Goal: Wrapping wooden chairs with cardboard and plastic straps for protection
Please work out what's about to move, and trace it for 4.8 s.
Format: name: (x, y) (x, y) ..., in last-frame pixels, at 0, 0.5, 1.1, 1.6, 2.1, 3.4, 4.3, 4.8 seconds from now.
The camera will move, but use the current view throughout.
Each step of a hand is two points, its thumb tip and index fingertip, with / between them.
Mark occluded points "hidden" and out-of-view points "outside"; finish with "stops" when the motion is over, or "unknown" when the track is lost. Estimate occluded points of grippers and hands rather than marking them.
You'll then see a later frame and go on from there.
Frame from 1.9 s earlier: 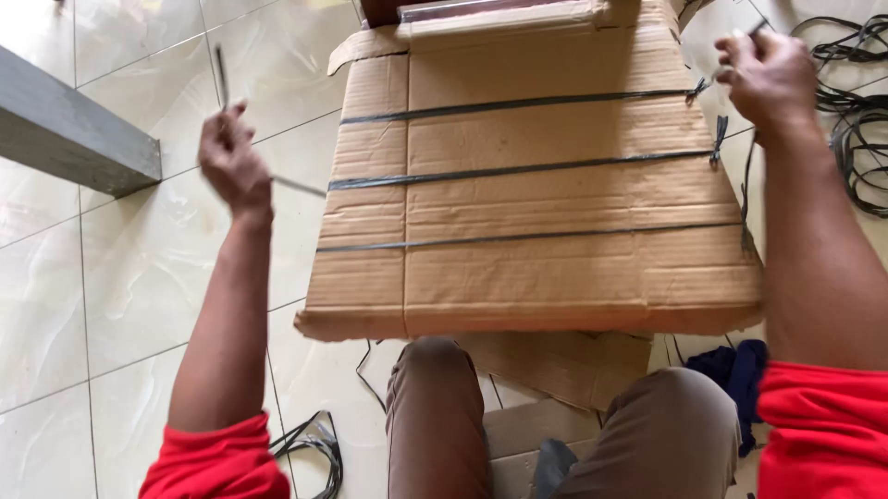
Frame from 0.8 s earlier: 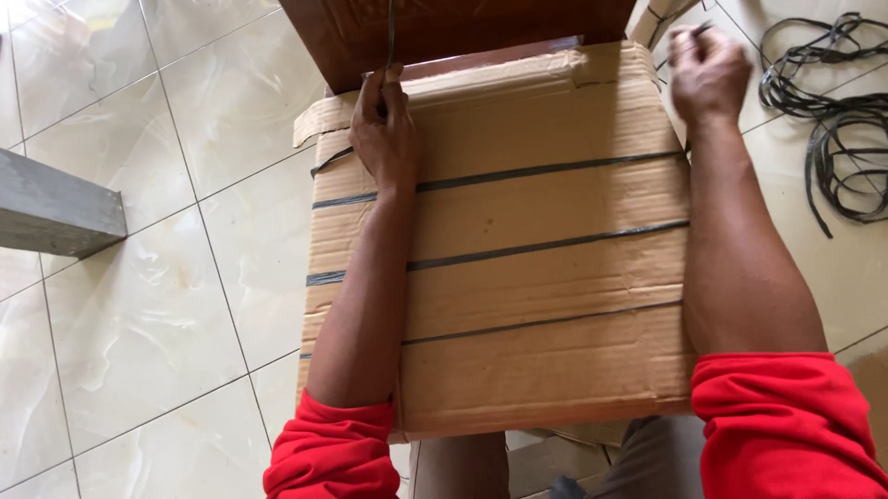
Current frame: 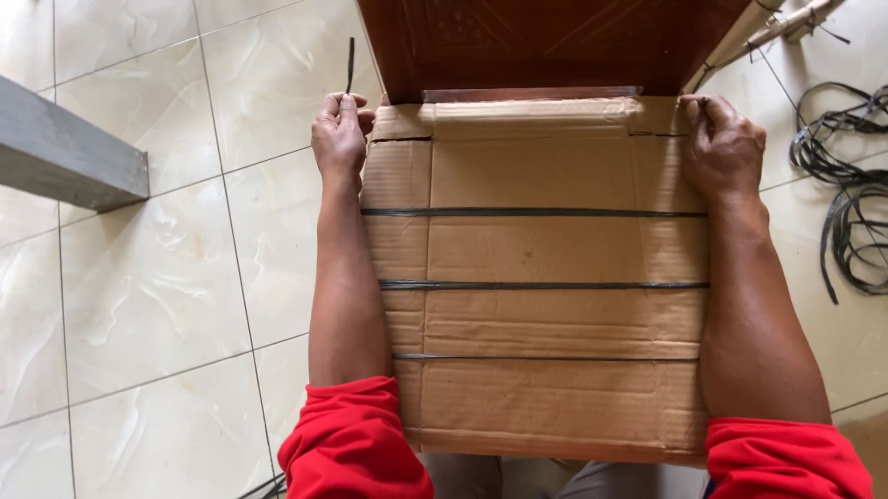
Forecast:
length of black plastic strap: (350, 72) (370, 75) (414, 76) (445, 125) (499, 127) (513, 140) stops
left hand: (347, 99)/(364, 104) (367, 90)/(380, 101) (393, 88)/(398, 73) (528, 130)/(539, 113) (618, 132)/(631, 122) (665, 141)/(670, 138) (667, 142)/(673, 137) (667, 135)/(677, 126)
right hand: (694, 103)/(688, 103) (691, 106)/(686, 107) (691, 107)/(681, 106) (690, 107)/(682, 108) (689, 110)/(678, 103) (731, 118)/(713, 122) (697, 121)/(695, 118) (678, 139)/(680, 126)

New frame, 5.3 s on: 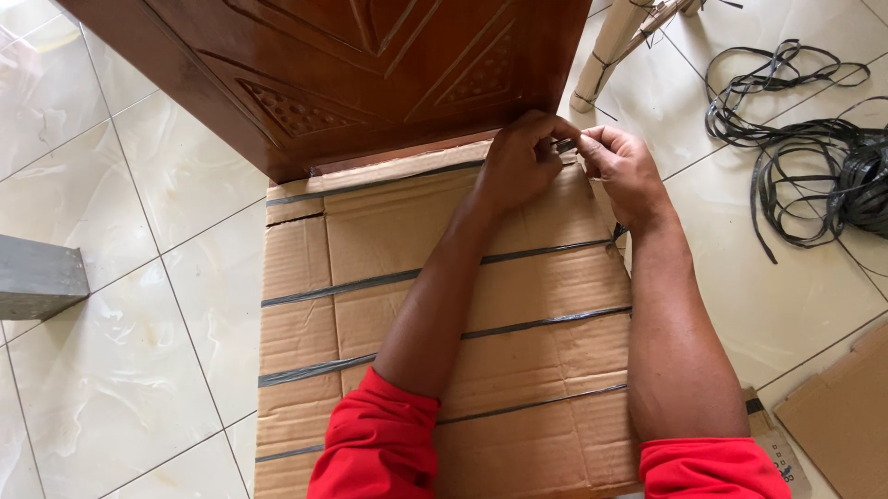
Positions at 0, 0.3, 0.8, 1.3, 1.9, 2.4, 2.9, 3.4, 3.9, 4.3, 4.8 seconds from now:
left hand: (554, 159)/(571, 137) (566, 147)/(569, 137) (555, 138)/(554, 138) (547, 135)/(546, 132) (561, 156)/(564, 129) (570, 139)/(564, 142) (567, 139)/(563, 139) (570, 144)/(571, 141) (565, 146)/(563, 146) (558, 149)/(553, 149) (569, 150)/(566, 131)
right hand: (581, 136)/(573, 141) (578, 139)/(574, 144) (593, 141)/(587, 136) (592, 145)/(588, 144) (572, 135)/(579, 152) (593, 117)/(604, 151) (587, 134)/(582, 141) (609, 114)/(601, 121) (591, 115)/(582, 125) (578, 117)/(573, 126) (576, 113)/(574, 124)

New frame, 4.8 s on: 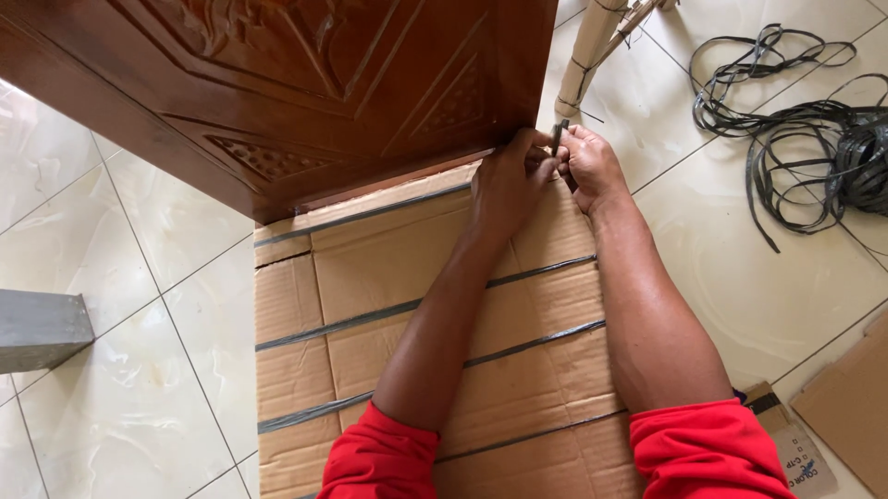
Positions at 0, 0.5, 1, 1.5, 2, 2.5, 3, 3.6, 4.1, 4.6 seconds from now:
left hand: (555, 165)/(550, 146) (549, 159)/(537, 147) (549, 163)/(543, 140) (548, 166)/(545, 140) (547, 165)/(546, 135) (548, 168)/(547, 134) (547, 167)/(548, 134) (545, 169)/(544, 140) (545, 165)/(550, 165) (548, 168)/(549, 168)
right hand: (560, 124)/(560, 136) (569, 127)/(562, 136) (560, 163)/(561, 155) (561, 168)/(557, 167) (567, 164)/(559, 164) (556, 153)/(561, 150) (559, 147)/(560, 151) (555, 163)/(557, 162) (553, 152)/(551, 163) (558, 155)/(556, 162)

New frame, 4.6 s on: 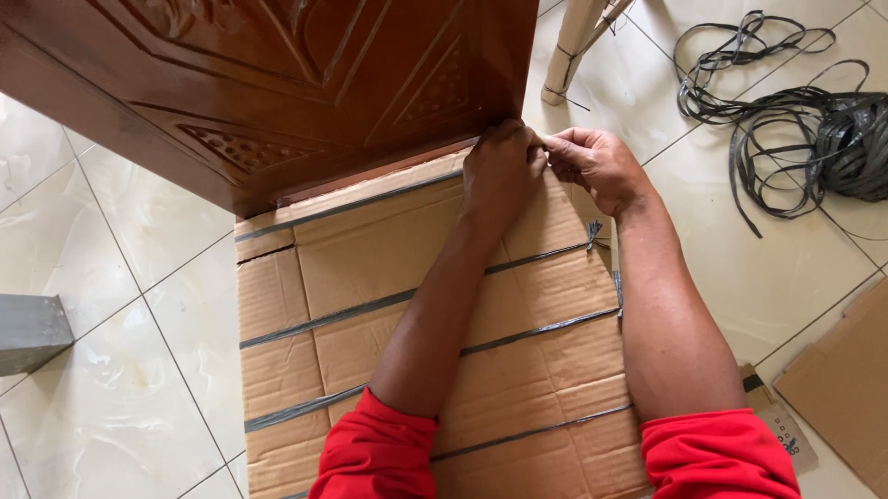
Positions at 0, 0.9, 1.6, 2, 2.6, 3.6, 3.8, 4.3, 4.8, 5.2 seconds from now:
wooden chair with cardboard-covered seat: (420, 316) (420, 316) (420, 316) (420, 316) (424, 361) (421, 400) (423, 400) (418, 397) (418, 410) (416, 411)
length of black plastic strap: (388, 195) (387, 194) (386, 195) (384, 192) (376, 254) stops
left hand: (537, 154)/(539, 154) (533, 163)/(529, 157) (536, 161)/(529, 157) (536, 147)/(528, 147) (420, 357)/(413, 335) outside/(469, 495) outside/(469, 492) outside/(461, 496) outside/(440, 487) (434, 498)/(440, 484)
right hand: (547, 141)/(546, 148) (548, 138)/(563, 156) (571, 118)/(575, 136) (605, 75)/(604, 101) (598, 340)/(616, 310) (655, 403)/(656, 382) (647, 397)/(654, 375) (655, 398)/(653, 384) (641, 413)/(641, 396) (642, 406)/(639, 391)

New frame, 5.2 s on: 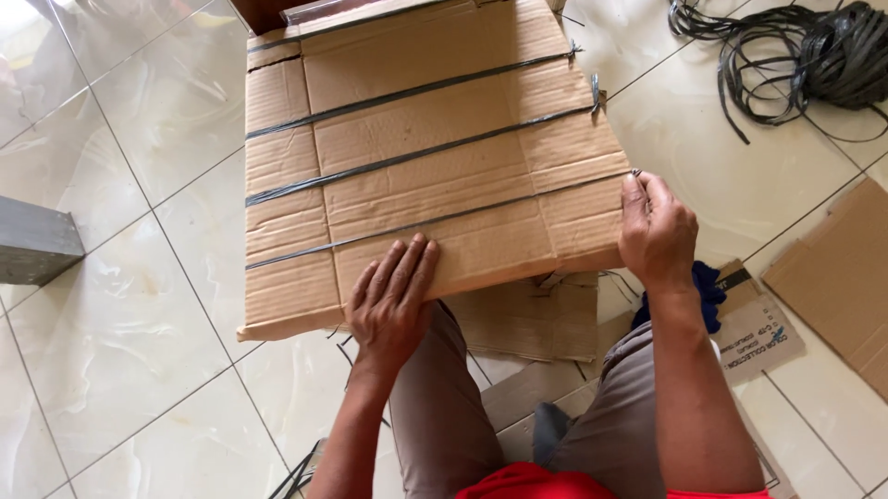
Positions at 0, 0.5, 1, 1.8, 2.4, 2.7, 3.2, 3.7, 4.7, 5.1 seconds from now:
wooden chair with cardboard-covered seat: (416, 139) (407, 136) (423, 138) (423, 165) stops
left hand: (431, 280)/(436, 245) (447, 281)/(454, 259) (457, 277)/(454, 261) (592, 337)/(596, 332) (604, 338)/(609, 337) (618, 313)/(630, 311) (656, 342)/(665, 336) (656, 351)/(662, 341) (683, 361)/(709, 346) (703, 373)/(747, 350)
right hand: (626, 182)/(625, 185) (635, 174)/(640, 161) (615, 246)/(654, 196) (556, 392)/(560, 375) (541, 382)/(547, 360) (569, 383)/(577, 355) (832, 468)/(838, 448) outside (827, 478)/(822, 479) (860, 463)/(848, 472)

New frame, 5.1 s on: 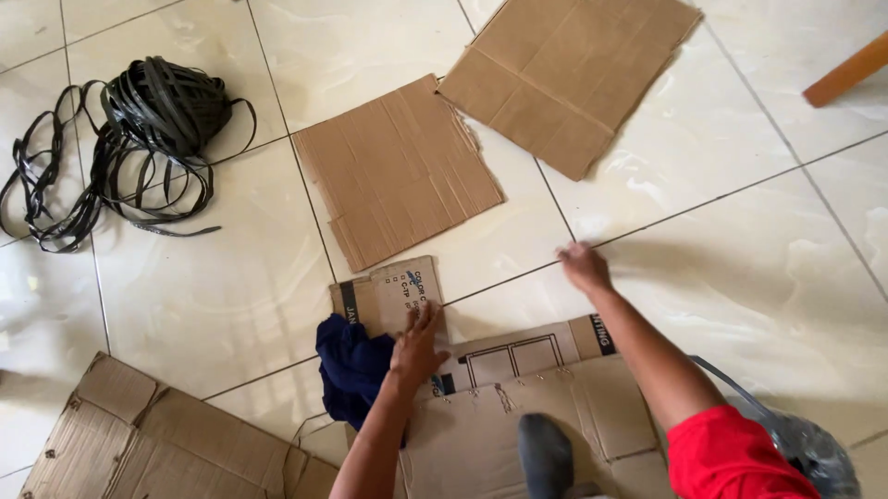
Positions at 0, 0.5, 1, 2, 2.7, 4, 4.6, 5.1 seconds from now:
large folded cardboard sheet: (569, 67) (562, 67) (568, 68) (491, 178) (482, 201) (409, 332) stops
left hand: (449, 355)/(441, 306) (449, 352)/(440, 299) (447, 347)/(444, 297) (449, 339)/(440, 288) (447, 345)/(441, 308) (441, 403)/(436, 395) (430, 392)/(430, 397) (358, 408)/(366, 405)
right hand: (556, 254)/(567, 257) (588, 174)/(583, 180) (571, 172)/(571, 173) (517, 285)/(524, 293) (558, 298)/(552, 283) (508, 359)/(513, 342) (512, 336)/(510, 329) (526, 324)/(531, 300)

